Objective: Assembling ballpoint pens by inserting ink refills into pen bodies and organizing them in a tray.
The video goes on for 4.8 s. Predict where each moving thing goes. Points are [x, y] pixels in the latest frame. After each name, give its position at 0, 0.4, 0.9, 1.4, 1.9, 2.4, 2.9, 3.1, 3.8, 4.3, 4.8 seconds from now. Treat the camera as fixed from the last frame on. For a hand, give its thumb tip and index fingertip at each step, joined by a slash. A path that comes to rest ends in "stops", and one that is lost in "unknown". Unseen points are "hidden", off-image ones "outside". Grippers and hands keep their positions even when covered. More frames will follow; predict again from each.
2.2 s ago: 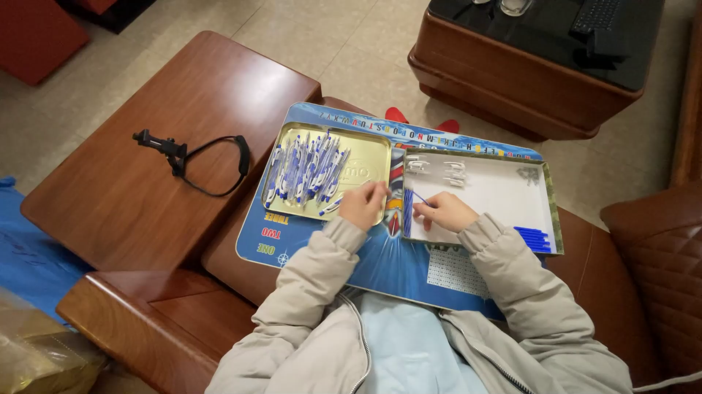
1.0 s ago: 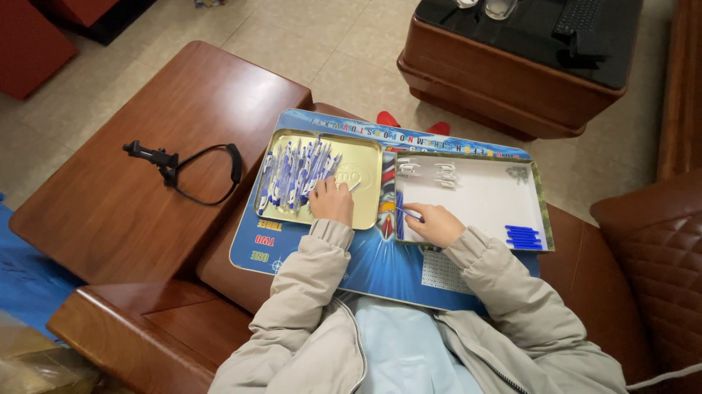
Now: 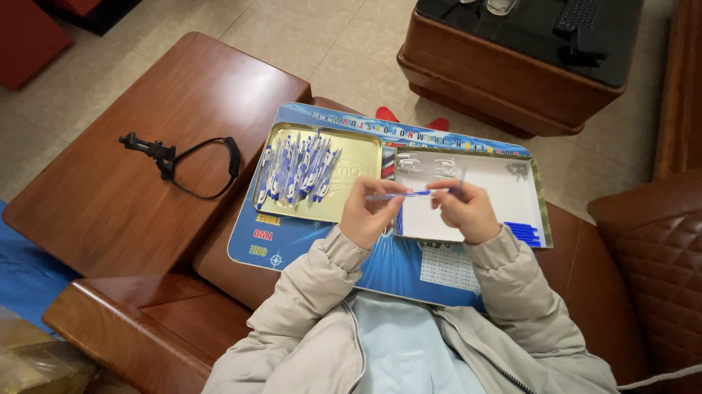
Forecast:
thin blue refill used as a poking tool: [462, 180] [438, 195] [455, 194] [447, 216] [456, 198] [460, 199] [471, 192] [495, 189] [524, 195] [526, 205] [523, 206]
clear ballpoint pen body with white clip: [401, 195] [416, 210] [422, 218] [419, 213] [416, 216] [414, 218] [414, 227] [418, 231] stops
blue pen plunger: hidden hidden hidden hidden hidden hidden [435, 208] [453, 204] [522, 224] stops
left hand: [405, 199]/[384, 196] [417, 210]/[423, 200] [412, 202]/[408, 190] [412, 201]/[409, 188] [418, 213]/[410, 193] [420, 211]/[410, 195] [428, 227]/[424, 210] [435, 230]/[437, 222] [434, 233]/[438, 223] stops
right hand: [437, 193]/[429, 185] [420, 204]/[415, 195] [446, 196]/[424, 190] [423, 203]/[414, 201] [436, 192]/[423, 201] [447, 185]/[426, 202] [442, 197]/[438, 194] [470, 191]/[458, 191] [513, 208]/[513, 202] [517, 219]/[517, 218] [515, 221]/[515, 220]

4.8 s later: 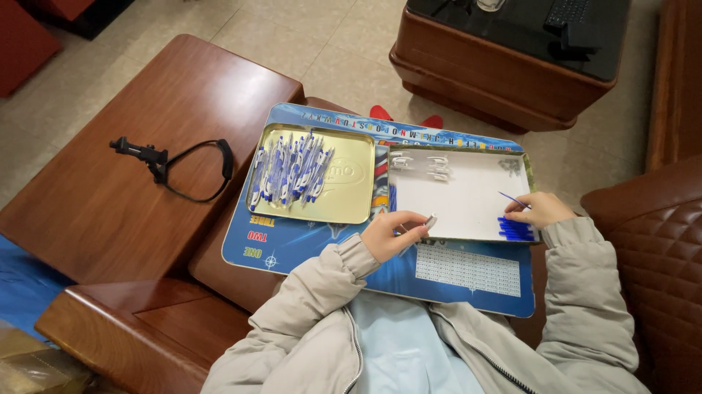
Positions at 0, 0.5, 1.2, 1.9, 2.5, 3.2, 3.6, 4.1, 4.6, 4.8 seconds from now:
thin blue refill used as a poking tool: [516, 200] [515, 196] [501, 187] [481, 176] [468, 181] [417, 156] [420, 151] [440, 162] [485, 148] [495, 161]
clear ballpoint pen body with white clip: [414, 229] [411, 228] [407, 209] [463, 165] [454, 141] [424, 165] [423, 168] [422, 172] [420, 178] [420, 178]
blue ink refill: hidden hidden hidden [417, 205] [418, 203] [418, 203] [418, 202] [401, 192] [409, 196] [409, 196]
left hand: [424, 229]/[430, 225] [423, 229]/[427, 227] [391, 195]/[391, 187] [410, 217]/[414, 213] [411, 215]/[414, 215] [411, 215]/[414, 216] [410, 214]/[413, 215] [401, 204]/[402, 201] [404, 207]/[405, 205] [404, 208]/[406, 205]
right hand: [508, 216]/[507, 215] [506, 203]/[512, 202] [426, 237]/[414, 201] [456, 179]/[448, 172] [459, 161]/[454, 152] [420, 166]/[425, 161] [422, 165]/[425, 159] [418, 165]/[406, 164] [468, 158]/[468, 153] [492, 173]/[496, 171]

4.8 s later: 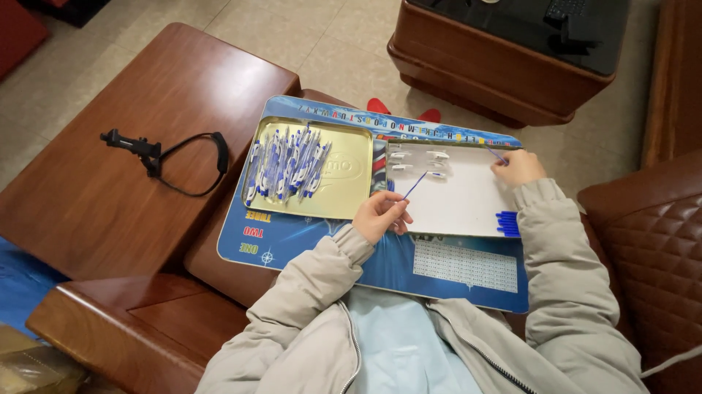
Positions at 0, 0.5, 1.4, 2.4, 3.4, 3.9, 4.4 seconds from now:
thin blue refill used as a poking tool: [496, 155] [455, 176] [404, 185] [402, 200] [422, 195] stops
blue ink refill: [409, 192] [409, 194] [395, 196] [392, 194] [391, 203] stops
left hand: [405, 203]/[406, 200] [402, 201]/[411, 203] [401, 200]/[408, 203] [408, 209]/[413, 216] [331, 176]/[325, 177] [326, 171]/[329, 181] [330, 179]/[327, 183]
right hand: [492, 168]/[496, 166] [441, 173]/[424, 177] [396, 193]/[408, 205] [401, 205]/[389, 191] [414, 193]/[405, 190] [413, 197]/[403, 198] [411, 197]/[402, 199]

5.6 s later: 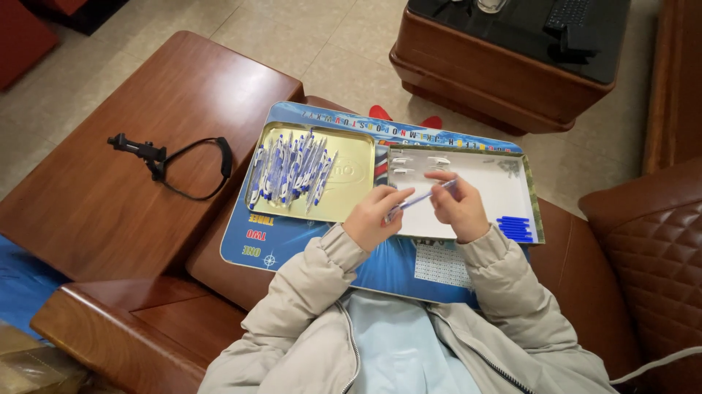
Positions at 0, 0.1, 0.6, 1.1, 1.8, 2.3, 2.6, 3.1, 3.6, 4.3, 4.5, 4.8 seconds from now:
thin blue refill used as a poking tool: [451, 184] [463, 183] [461, 187] [438, 214] [443, 194] [447, 194] [466, 206] [506, 198] [521, 206] [515, 216] [517, 217] [521, 214]
clear ballpoint pen body with white clip: [417, 199] [419, 196] [394, 190] [405, 206] [406, 206] [403, 214] [411, 226] [417, 233] [420, 235] [420, 234] [420, 233] [415, 227]
blue pen plunger: hidden hidden hidden hidden hidden [414, 190] [428, 202] [476, 213] [514, 222] stops
left hand: [400, 210]/[414, 191] [397, 211]/[410, 188] [382, 183]/[383, 175] [393, 191]/[390, 184] [407, 206]/[399, 188] [411, 209]/[405, 194] [422, 224]/[419, 212] [428, 238]/[428, 228] [429, 240]/[431, 235] [428, 239]/[430, 233] [428, 239]/[431, 234] [421, 233]/[422, 227]
right hand: [435, 186]/[427, 175] [439, 182]/[432, 181] [449, 179]/[432, 178] [416, 198]/[401, 190] [431, 189]/[416, 193] [431, 191]/[419, 186] [434, 193]/[431, 188] [486, 200]/[484, 193] [508, 219]/[510, 220] [509, 236]/[511, 237] [512, 238]/[514, 238] [512, 234]/[514, 232]

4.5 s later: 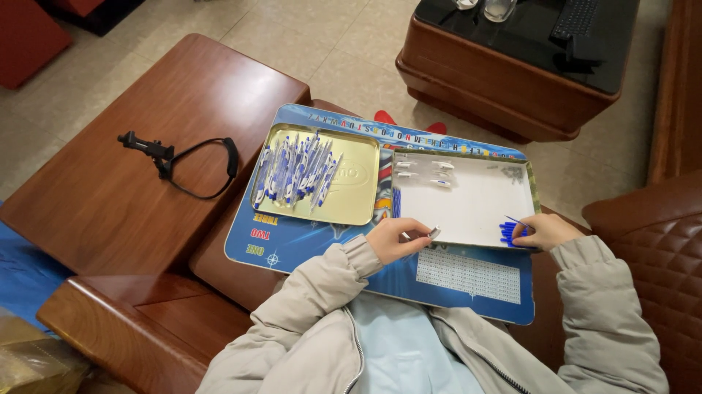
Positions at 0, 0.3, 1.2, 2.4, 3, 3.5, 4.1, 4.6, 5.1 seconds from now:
thin blue refill used as a poking tool: [518, 222] [521, 219] [506, 202] hidden [425, 171] [461, 160] [507, 165] [512, 166] [518, 164]
clear ballpoint pen body with white clip: [420, 235] [416, 229] [446, 205] [443, 176] [425, 182] [427, 185] stops
blue ink refill: hidden hidden hidden [442, 209] [446, 209] [422, 195] [424, 189] stops
left hand: [428, 241]/[431, 236] [421, 235]/[423, 229] [413, 218]/[419, 216] [419, 226]/[427, 228] [421, 227]/[428, 231] [408, 211]/[417, 213] stops
right hand: [512, 243]/[514, 244] [512, 240]/[515, 238] [464, 207]/[459, 190] [443, 187]/[443, 179] [424, 185]/[427, 180] [453, 156]/[434, 158] [498, 172]/[501, 172] [509, 176]/[511, 175] [517, 175]/[519, 172]

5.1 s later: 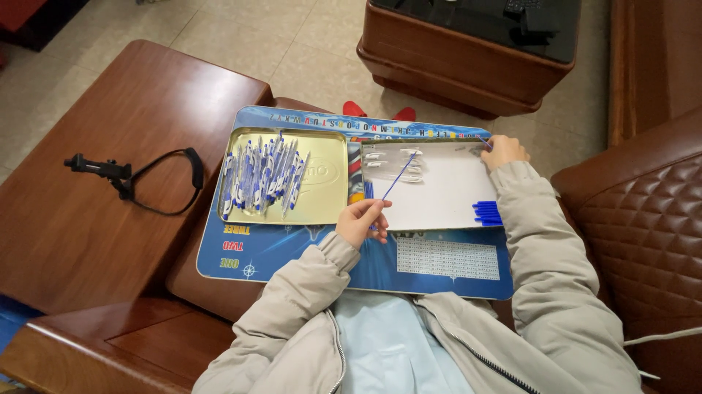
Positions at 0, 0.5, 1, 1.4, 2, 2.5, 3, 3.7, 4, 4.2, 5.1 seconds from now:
thin blue refill used as a poking tool: [485, 142] [425, 161] [386, 175] [377, 192] [385, 196] [384, 200] [379, 201] [416, 178] [415, 187] [445, 178] [410, 192]
blue ink refill: [395, 182] [398, 192] [380, 208] [374, 208] [372, 204] [372, 204] [372, 204] hidden hidden hidden hidden
clear ballpoint pen body with white clip: hidden [298, 181] [298, 181] [298, 181] [298, 181] [302, 176] [310, 181] [380, 197] [370, 191] [367, 187] [375, 205]
left hand: [380, 202]/[390, 203] [390, 212]/[395, 212] [411, 261]/[412, 268] [412, 259]/[413, 266] [379, 212]/[383, 218] [307, 190]/[304, 186] [309, 192]/[302, 190] [373, 203]/[376, 193] [368, 194]/[359, 177] [365, 189]/[359, 177] [383, 204]/[376, 188]
right hand: [485, 153]/[486, 150] [409, 163]/[402, 166] [376, 185]/[375, 193] [367, 196]/[376, 203] [379, 202]/[384, 209] [377, 204]/[376, 209] [374, 204]/[371, 211] [392, 176]/[386, 170] [390, 178]/[387, 176] [431, 162]/[408, 160] [394, 189]/[381, 195]

